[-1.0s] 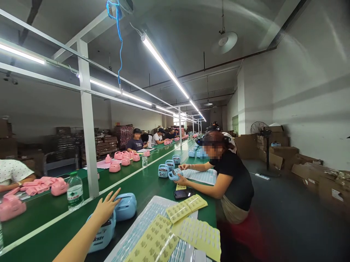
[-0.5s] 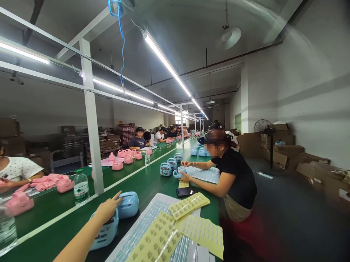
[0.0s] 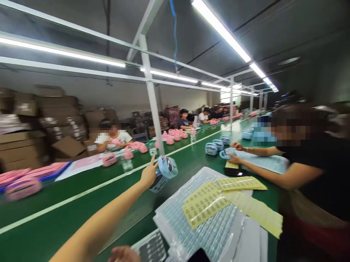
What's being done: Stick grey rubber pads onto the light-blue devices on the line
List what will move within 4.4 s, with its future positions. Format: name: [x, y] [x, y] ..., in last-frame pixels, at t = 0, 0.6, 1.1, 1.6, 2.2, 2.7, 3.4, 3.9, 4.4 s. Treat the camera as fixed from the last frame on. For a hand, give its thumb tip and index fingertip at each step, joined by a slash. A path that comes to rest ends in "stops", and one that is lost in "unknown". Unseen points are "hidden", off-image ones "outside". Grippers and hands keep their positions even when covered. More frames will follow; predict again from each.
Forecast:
light-blue device with handle: [156, 180] hidden hidden outside outside outside outside outside outside
light-blue device with handle: [168, 167] outside outside stops
left hand: [151, 171]/[162, 159] outside unknown
right hand: [127, 233]/[123, 234] outside/[121, 255] outside/[119, 257] outside outside outside outside outside outside

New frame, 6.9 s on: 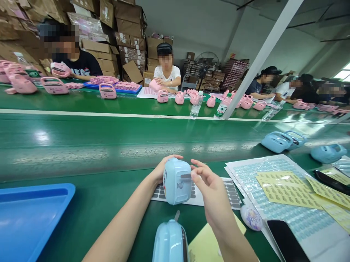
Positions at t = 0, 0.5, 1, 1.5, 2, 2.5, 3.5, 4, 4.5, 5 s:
light-blue device with handle: [177, 181] [177, 180] [177, 181] [177, 181] [176, 181] [175, 183] [175, 184] [166, 183] [170, 183] [174, 183]
grey rubber pad: [185, 176] [184, 174] [183, 174] [183, 174] [181, 175] [178, 177] [178, 180] [166, 179] [170, 179] [176, 176]
grey rubber pad: [177, 215] [177, 215] [177, 215] [177, 215] [177, 215] [177, 215] [177, 215] [177, 215] [178, 210] [180, 204]
right hand: [194, 169]/[192, 176] [191, 167]/[188, 173] [190, 168]/[187, 175] [189, 169]/[188, 175] [187, 172]/[186, 176] [184, 171]/[183, 163] [183, 173]/[185, 165] [189, 204]/[184, 209] [201, 200]/[198, 205] [187, 204]/[185, 207]

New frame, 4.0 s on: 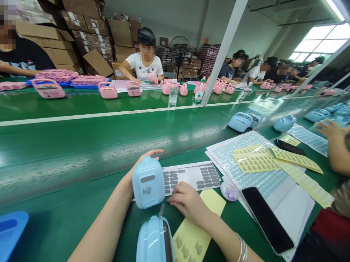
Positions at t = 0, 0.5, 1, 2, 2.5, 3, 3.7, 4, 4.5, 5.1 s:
light-blue device with handle: [148, 182] [150, 182] [152, 181] [153, 179] [152, 179] [151, 179] [149, 181] [151, 181] [150, 182] [138, 172]
grey rubber pad: [148, 178] [152, 177] [157, 173] [164, 169] [165, 168] [166, 168] [164, 170] [163, 171] [158, 173] [132, 157]
grey rubber pad: [162, 209] [161, 206] [159, 202] [160, 196] [160, 196] [160, 195] [163, 196] [161, 197] [159, 199] [142, 181]
left hand: [160, 158]/[162, 150] [161, 158]/[162, 151] [161, 161]/[163, 151] [161, 160]/[163, 151] [161, 160]/[163, 152] [161, 159]/[163, 152] [161, 160]/[163, 151] [160, 161]/[163, 151] [161, 161]/[163, 151] [150, 149]/[155, 142]
right hand: [172, 198]/[168, 204] [183, 190]/[181, 196] [167, 199]/[165, 203] [167, 192]/[166, 200] [165, 193]/[165, 200] [166, 191]/[167, 199] [164, 193]/[173, 168] [164, 191]/[168, 170] [167, 190]/[169, 171] [187, 168]/[184, 162]

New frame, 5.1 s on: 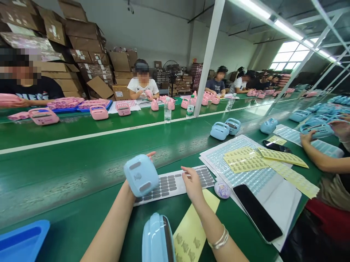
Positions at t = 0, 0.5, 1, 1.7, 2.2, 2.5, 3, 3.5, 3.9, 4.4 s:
light-blue device with handle: [141, 175] [110, 161] [104, 165] stops
light-blue device with handle: [158, 239] [158, 239] [158, 239] [158, 239] [157, 223] [157, 217] [175, 227] stops
grey rubber pad: hidden hidden hidden hidden hidden [180, 171] [185, 218] [183, 218] [182, 217] [181, 215]
grey rubber pad: hidden hidden hidden hidden [172, 167] [190, 151] [189, 174] [186, 173] [188, 170] [190, 163]
left hand: [150, 158]/[155, 152] [112, 151]/[118, 144] [108, 150]/[116, 139] [135, 213]/[156, 185] unknown
right hand: [183, 173]/[181, 167] [179, 172]/[179, 175] [179, 170]/[180, 174] [175, 182]/[175, 163] [175, 184]/[172, 169] [184, 172]/[191, 156] [190, 210]/[192, 179] [189, 213]/[187, 177] [189, 213]/[189, 174] [183, 215]/[191, 171]

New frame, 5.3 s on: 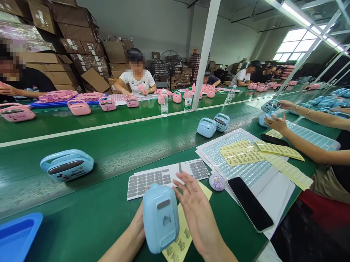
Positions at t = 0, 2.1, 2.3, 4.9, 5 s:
light-blue device with handle: [161, 218] [163, 215] [162, 217] [136, 173] [132, 151]
grey rubber pad: [164, 205] [168, 204] [167, 204] [148, 161] hidden
grey rubber pad: [180, 168] [171, 239] [169, 241] hidden hidden
left hand: [158, 185]/[159, 199] [157, 183]/[161, 198] [157, 183]/[161, 200] [118, 161]/[121, 162] [122, 142]/[119, 144]
right hand: [184, 188]/[183, 174] [175, 233]/[178, 239] [174, 236]/[175, 240] [197, 217]/[189, 211] [198, 215]/[189, 210]

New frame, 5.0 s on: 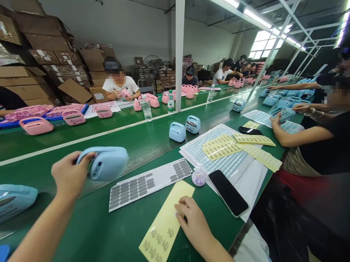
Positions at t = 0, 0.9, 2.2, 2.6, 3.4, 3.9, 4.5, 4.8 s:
light-blue device with handle: [105, 163] [73, 162] stops
light-blue device with handle: [177, 132] [177, 132] [177, 132] [177, 132] [177, 132] [169, 138] [151, 165] [141, 182]
grey rubber pad: hidden hidden [150, 168] [146, 166] [167, 158] [171, 159] [161, 163] [149, 180]
left hand: [97, 155]/[94, 157] [145, 179]/[151, 173] [144, 179]/[151, 172] [143, 179]/[147, 172] [158, 137]/[164, 132] [164, 135]/[175, 128] unknown
right hand: [182, 215]/[173, 212] [156, 181]/[152, 183] [158, 182]/[151, 170] [153, 181]/[148, 168] [175, 162]/[170, 161] [178, 161]/[174, 162] [164, 164]/[162, 166] [156, 175]/[154, 180]

